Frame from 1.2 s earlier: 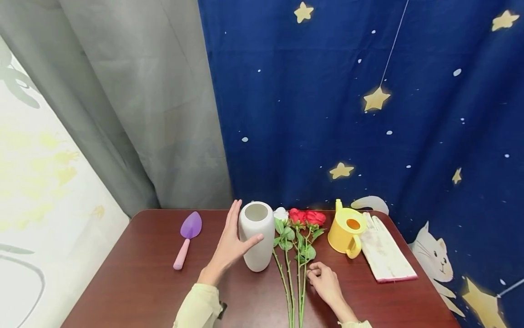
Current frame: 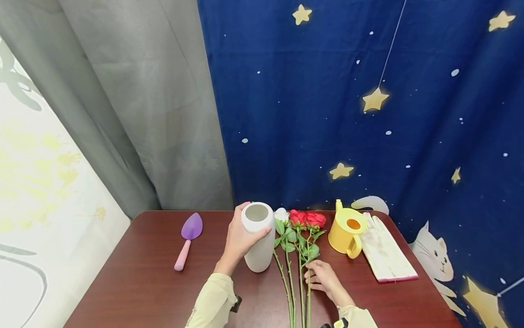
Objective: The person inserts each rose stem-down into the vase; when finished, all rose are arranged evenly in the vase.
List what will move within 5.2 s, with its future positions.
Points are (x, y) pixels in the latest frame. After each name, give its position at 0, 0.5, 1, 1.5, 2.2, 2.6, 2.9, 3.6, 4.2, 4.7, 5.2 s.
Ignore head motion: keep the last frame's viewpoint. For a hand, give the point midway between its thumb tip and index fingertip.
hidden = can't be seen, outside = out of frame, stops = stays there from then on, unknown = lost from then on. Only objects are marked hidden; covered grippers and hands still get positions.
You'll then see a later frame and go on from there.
red rose: (310, 251) (317, 253) (323, 248) (319, 246) (314, 243) (326, 232) (332, 230) (348, 230) (371, 223) (375, 208) (364, 196)
red rose: (299, 246) (303, 249) (312, 246) (311, 251) stops
right hand: (301, 268) (309, 270) (315, 258) (320, 258) (313, 258) (319, 252) (321, 247) (329, 236) (351, 224) (353, 209) (341, 195)

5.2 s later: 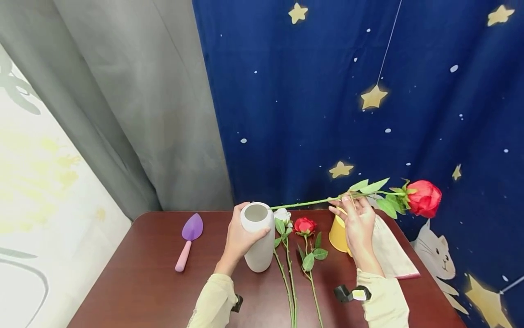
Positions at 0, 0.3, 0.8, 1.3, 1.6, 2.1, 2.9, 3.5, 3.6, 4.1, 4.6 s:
red rose: (363, 194) (353, 183) (334, 175) (319, 172) (310, 173) (298, 174) (290, 176) (281, 184) (277, 191) (269, 205) (269, 205)
right hand: (340, 194) (328, 187) (307, 182) (295, 182) (287, 185) (275, 191) (269, 197) (264, 203) (266, 204) (284, 214) (307, 235)

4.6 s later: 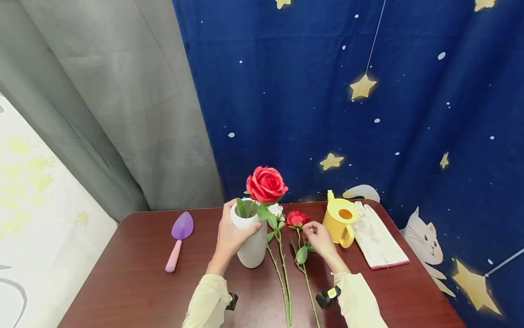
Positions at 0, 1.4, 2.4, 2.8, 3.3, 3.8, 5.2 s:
red rose: (300, 249) (300, 249) (300, 250) (304, 250) (305, 246) (313, 246) (368, 231)
right hand: (299, 230) (295, 251) (299, 252) (301, 254) (301, 248) (308, 252) (372, 229)

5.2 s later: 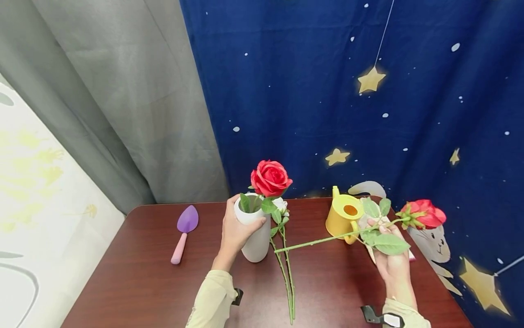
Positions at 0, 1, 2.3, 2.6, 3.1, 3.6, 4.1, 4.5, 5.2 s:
red rose: (374, 229) (376, 203) (357, 190) (347, 191) (335, 185) (328, 183) (317, 182) (303, 180) (277, 186)
right hand: (377, 227) (376, 206) (344, 191) (328, 194) (318, 189) (309, 186) (299, 186) (289, 187) (264, 202)

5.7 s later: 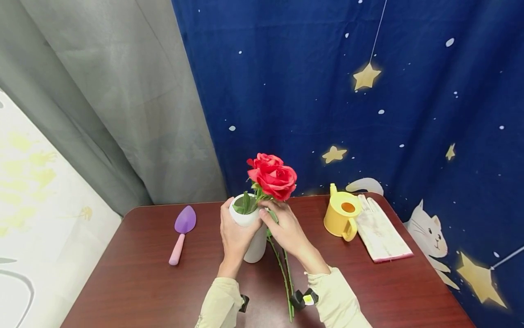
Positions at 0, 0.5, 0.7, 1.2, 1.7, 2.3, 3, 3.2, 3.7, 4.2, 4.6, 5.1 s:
white rose: (285, 252) (285, 252) (285, 252) (285, 252) (285, 252) (285, 237) (295, 237) (293, 239) (296, 246) (300, 256) (309, 268) (337, 276)
right hand: (254, 207) (259, 207) (276, 206) (289, 230) (283, 238) (277, 240) (281, 237) (281, 237) (287, 243) (292, 254) (297, 267) (320, 274)

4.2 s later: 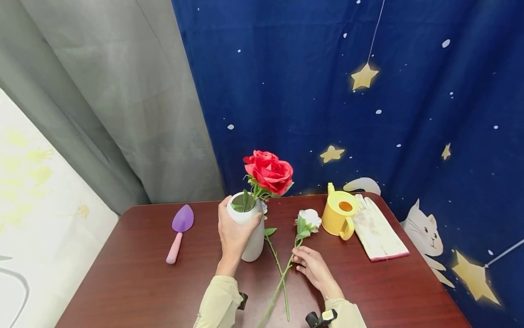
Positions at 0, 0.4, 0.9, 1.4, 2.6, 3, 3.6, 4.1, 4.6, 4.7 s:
white rose: (296, 247) (305, 259) (332, 266) (367, 267) (372, 232) (367, 222) (362, 218) (360, 213) (356, 209) (353, 208)
right hand: (289, 253) (294, 266) (318, 272) (354, 271) (360, 227) (351, 217) (343, 213) (336, 207) (327, 204) (325, 203)

